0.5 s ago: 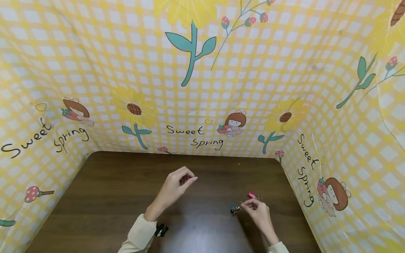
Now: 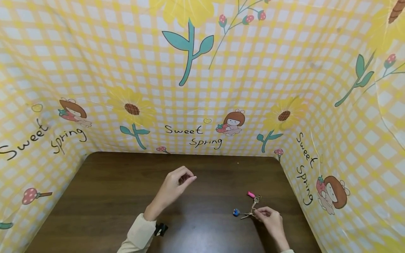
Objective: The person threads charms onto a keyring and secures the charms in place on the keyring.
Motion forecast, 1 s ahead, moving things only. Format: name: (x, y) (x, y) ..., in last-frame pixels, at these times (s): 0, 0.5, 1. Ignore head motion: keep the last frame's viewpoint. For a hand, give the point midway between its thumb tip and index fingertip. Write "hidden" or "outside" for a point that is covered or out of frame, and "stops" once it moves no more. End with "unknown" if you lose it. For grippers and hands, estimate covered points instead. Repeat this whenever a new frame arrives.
keyring with keys and blue charm: (245, 214) (255, 217) (258, 215)
right hand: (247, 210) (258, 214) (265, 208)

